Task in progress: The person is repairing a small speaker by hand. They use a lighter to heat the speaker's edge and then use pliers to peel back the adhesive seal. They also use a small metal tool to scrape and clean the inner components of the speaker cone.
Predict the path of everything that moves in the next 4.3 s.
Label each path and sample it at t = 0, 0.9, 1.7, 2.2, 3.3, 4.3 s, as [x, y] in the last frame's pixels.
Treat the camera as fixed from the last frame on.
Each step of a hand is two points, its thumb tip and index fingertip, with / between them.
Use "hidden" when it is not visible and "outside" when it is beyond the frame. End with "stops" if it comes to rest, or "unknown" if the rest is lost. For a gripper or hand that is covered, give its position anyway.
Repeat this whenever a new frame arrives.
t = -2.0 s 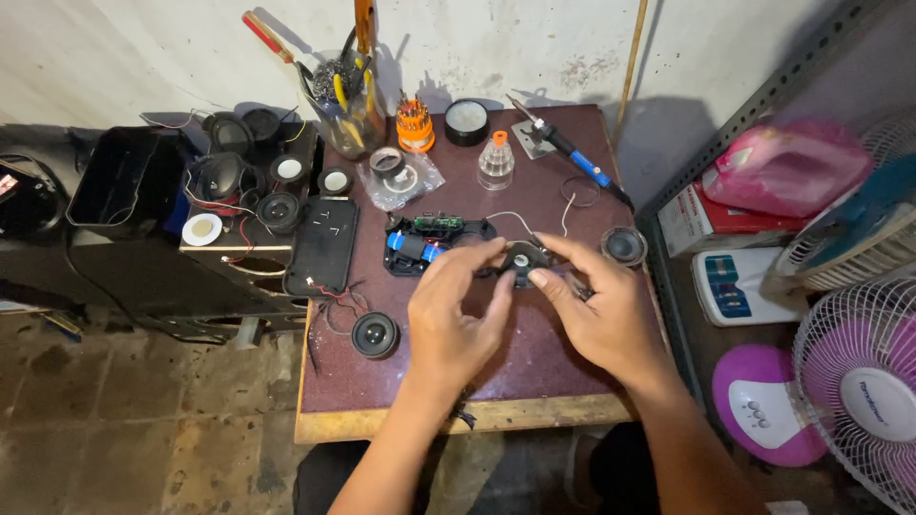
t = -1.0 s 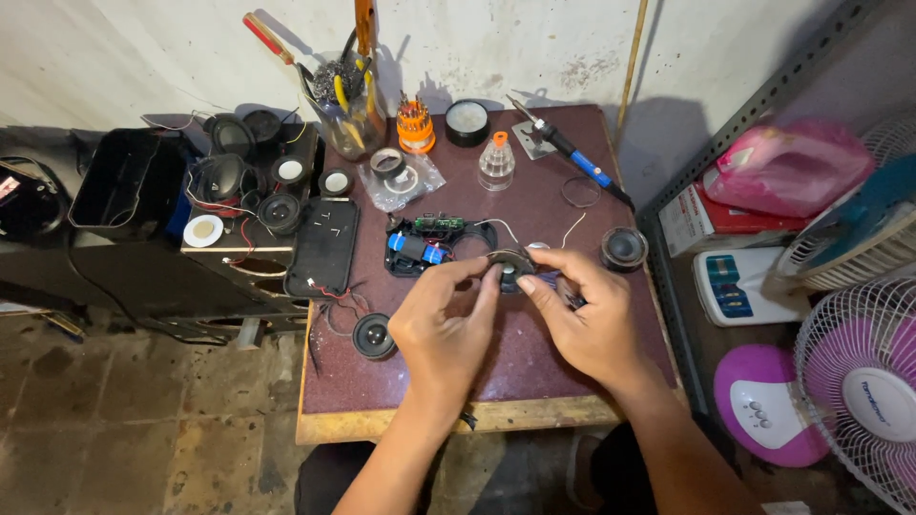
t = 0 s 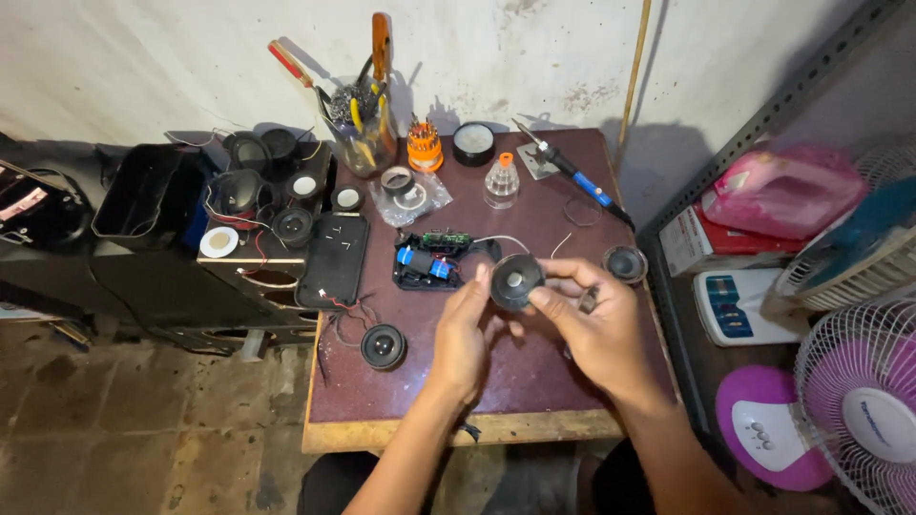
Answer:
small round black speaker driver with white wires: [515, 280] [463, 266] [513, 298] [515, 301] [512, 300] [514, 293]
slim silver utility knife: [585, 305] [532, 327] [520, 343] stops
left hand: [485, 268]/[522, 274] [437, 254]/[482, 247] [496, 277]/[522, 302] [499, 280]/[523, 300] [498, 278]/[531, 276] [495, 279]/[527, 265]
right hand: [535, 289]/[533, 261] [516, 333]/[500, 314] [536, 287]/[523, 267] [536, 289]/[521, 280] [533, 293]/[526, 305] [534, 290]/[529, 301]

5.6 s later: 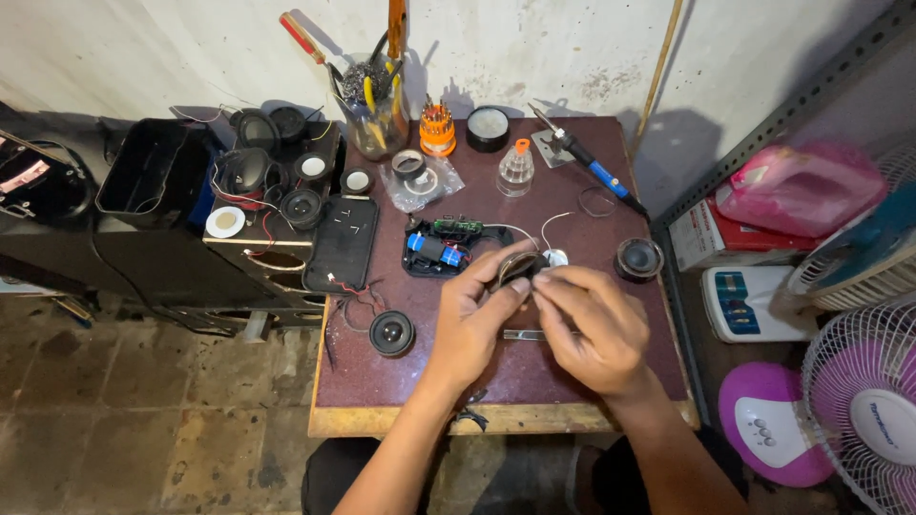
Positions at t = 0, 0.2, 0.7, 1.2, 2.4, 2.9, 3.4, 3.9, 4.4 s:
small round black speaker driver with white wires: [517, 270] [528, 286] [530, 291] [524, 281] stops
left hand: [529, 286]/[534, 244] [531, 293]/[542, 252] [531, 311]/[547, 258] [523, 300]/[540, 252] [527, 290]/[540, 250] [528, 297]/[542, 252] [532, 304]/[548, 255] stops
right hand: [542, 286]/[534, 284] [552, 276]/[548, 265] [545, 281]/[540, 278] [538, 285]/[537, 291] [537, 292]/[542, 296] [547, 284]/[539, 287] [546, 290]/[541, 294] stops

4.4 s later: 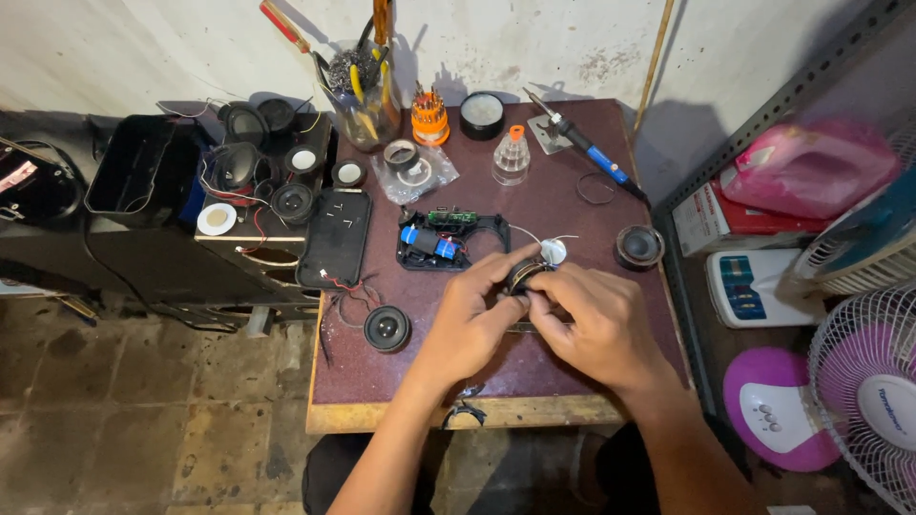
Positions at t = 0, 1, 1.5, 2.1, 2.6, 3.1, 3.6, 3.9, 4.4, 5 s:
small round black speaker driver with white wires: [525, 275] [529, 281] [526, 277] [522, 272] [516, 272] [524, 286] [534, 295] [535, 294] [533, 296] [525, 282]
left hand: [521, 302]/[540, 245] [526, 305]/[550, 256] [523, 304]/[545, 247] [519, 300]/[541, 242] [504, 293]/[528, 233] [515, 300]/[541, 248] [523, 304]/[548, 260] [527, 294]/[548, 258] [530, 287]/[549, 256] [506, 288]/[527, 238]
right hand: [537, 287]/[530, 289] [545, 292]/[546, 297] [543, 282]/[541, 287] [535, 277]/[533, 279] [541, 276]/[541, 267] [544, 276]/[540, 278] [550, 281]/[556, 270] [556, 276]/[554, 268] [555, 277]/[552, 267] [563, 277]/[548, 259]

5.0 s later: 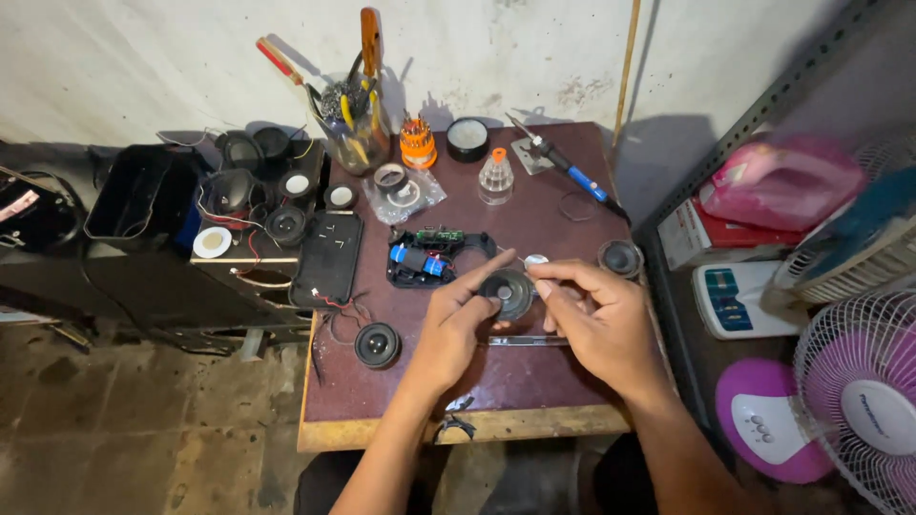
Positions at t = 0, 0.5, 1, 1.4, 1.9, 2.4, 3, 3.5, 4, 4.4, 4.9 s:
small round black speaker driver with white wires: [507, 293] [503, 291] [500, 290] [496, 287] [471, 331] [485, 307] [496, 285] [500, 286] [497, 295] [494, 307] [489, 306]
left hand: [490, 300]/[509, 252] [512, 304]/[517, 253] [503, 278]/[511, 252] [489, 298]/[502, 245] [491, 364]/[483, 286] [504, 339]/[486, 262] [510, 308]/[503, 245] [480, 269]/[503, 246] [468, 286]/[471, 274] [480, 302]/[479, 290] [472, 295]/[473, 284]
right hand: [542, 287]/[528, 271] [543, 291]/[528, 268] [537, 292]/[524, 269] [537, 295]/[524, 268] [626, 326]/[613, 317] [581, 297]/[569, 288] [526, 267]/[511, 263] [521, 275]/[517, 256] [522, 284]/[519, 266] [516, 294]/[512, 277] [521, 291]/[505, 274]

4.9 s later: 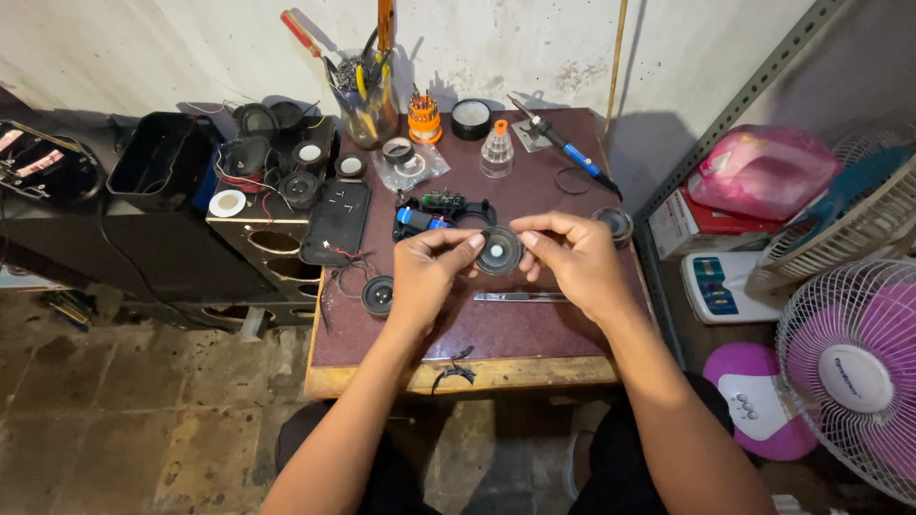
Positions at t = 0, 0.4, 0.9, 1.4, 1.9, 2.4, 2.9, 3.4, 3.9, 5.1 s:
left hand: [482, 240]/[482, 232] [476, 233]/[475, 229] [481, 235]/[482, 224] [493, 241]/[492, 226] [487, 232]/[488, 225] [493, 237]/[498, 220] [497, 238]/[498, 231] [503, 242]/[504, 237] [501, 240]/[503, 237] [502, 250]/[502, 246]
right hand: [525, 237]/[512, 222] [521, 264]/[508, 206] [502, 268]/[499, 216] [505, 262]/[504, 215] [501, 273]/[504, 220] [501, 271]/[502, 220] [505, 275]/[499, 227] [506, 275]/[500, 227] [508, 275]/[502, 229] [509, 283]/[503, 235]

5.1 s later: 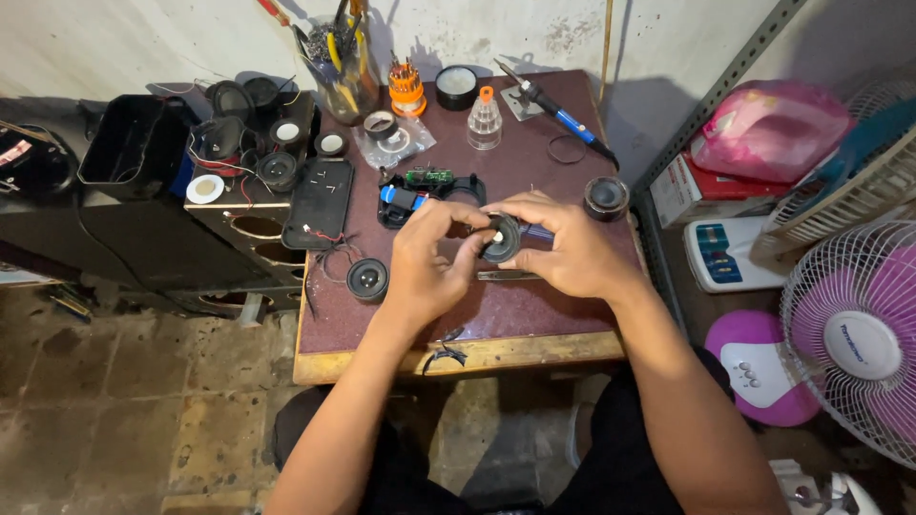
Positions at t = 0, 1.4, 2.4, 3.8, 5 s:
small round black speaker driver with white wires: [498, 237] [504, 242] [509, 237] [506, 244] [509, 265]
left hand: [486, 229]/[486, 224] [476, 251]/[494, 249] [483, 258]/[505, 250] [492, 229]/[495, 215] [500, 242]/[507, 246]
right hand: [497, 262]/[489, 212] [513, 250]/[492, 225] [526, 224]/[498, 224] [516, 264]/[502, 219] [523, 287]/[500, 246]

